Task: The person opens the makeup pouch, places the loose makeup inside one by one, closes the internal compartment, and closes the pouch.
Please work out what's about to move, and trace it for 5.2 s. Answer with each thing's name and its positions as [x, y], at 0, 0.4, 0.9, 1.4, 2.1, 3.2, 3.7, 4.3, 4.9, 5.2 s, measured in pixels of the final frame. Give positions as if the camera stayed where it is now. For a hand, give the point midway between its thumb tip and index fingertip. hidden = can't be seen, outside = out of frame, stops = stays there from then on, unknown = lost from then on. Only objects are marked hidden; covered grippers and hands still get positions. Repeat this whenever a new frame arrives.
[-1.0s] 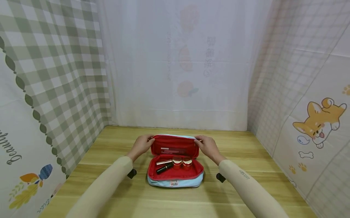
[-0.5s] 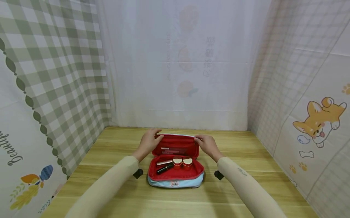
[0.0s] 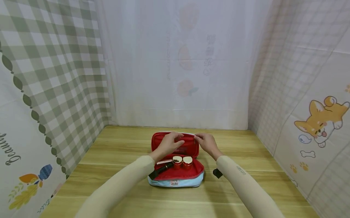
left hand: [187, 140] [197, 146] [196, 145] [196, 144] [196, 145] [189, 143] [183, 143] [172, 142] [163, 140] [157, 139]

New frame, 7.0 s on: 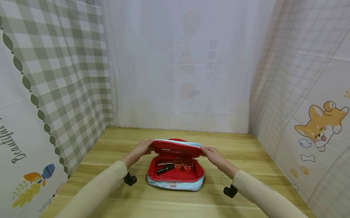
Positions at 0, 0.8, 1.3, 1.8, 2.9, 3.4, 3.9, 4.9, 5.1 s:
left hand: [157, 143] [157, 167] [157, 170] [159, 168] [183, 166] stops
right hand: [202, 149] [204, 170] [203, 175] [203, 173] [205, 153] [198, 155] [198, 159] [200, 160] [201, 161]

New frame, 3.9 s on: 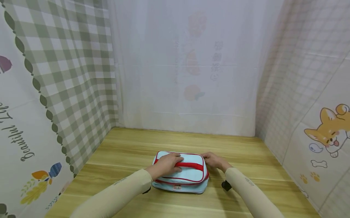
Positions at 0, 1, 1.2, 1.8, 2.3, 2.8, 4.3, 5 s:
left hand: [186, 167] [186, 168] [186, 168] [186, 167] [187, 167] [187, 167] [181, 163] [175, 164]
right hand: [202, 162] [205, 163] [205, 164] [207, 162] [212, 164] [216, 171] [210, 171] [204, 155]

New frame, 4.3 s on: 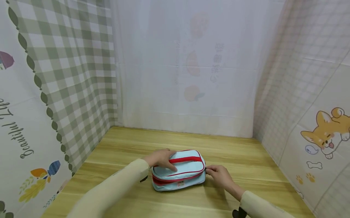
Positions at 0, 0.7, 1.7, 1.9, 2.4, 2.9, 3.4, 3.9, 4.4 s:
right hand: [209, 171] [203, 155] [203, 153] [203, 154] [204, 155] [209, 159] [208, 169] [203, 183] [207, 176]

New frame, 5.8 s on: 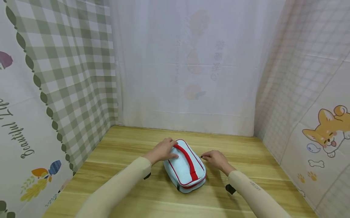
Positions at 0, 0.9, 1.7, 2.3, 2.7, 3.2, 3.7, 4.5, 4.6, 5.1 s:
light blue makeup pouch with red trim: [184, 166] [184, 166] [184, 166] [184, 166] [184, 166] [184, 166] [184, 165] [177, 163] stops
left hand: [181, 153] [184, 154] [181, 155] [180, 156] [180, 156] [180, 156] [179, 156] [174, 159] [178, 156] [181, 161]
right hand: [206, 159] [207, 162] [210, 163] [213, 165] [215, 171] [213, 181] [207, 189] [210, 160] [209, 160] [211, 163]

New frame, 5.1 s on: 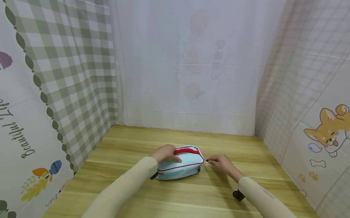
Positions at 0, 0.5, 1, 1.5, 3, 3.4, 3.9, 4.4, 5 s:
left hand: [181, 161] [181, 162] [181, 163] [180, 160] [161, 162] [161, 168] [162, 159] [169, 141] [175, 143]
right hand: [212, 162] [212, 169] [207, 176] [207, 175] [200, 152] [197, 150] [197, 151] [188, 164] [185, 174]

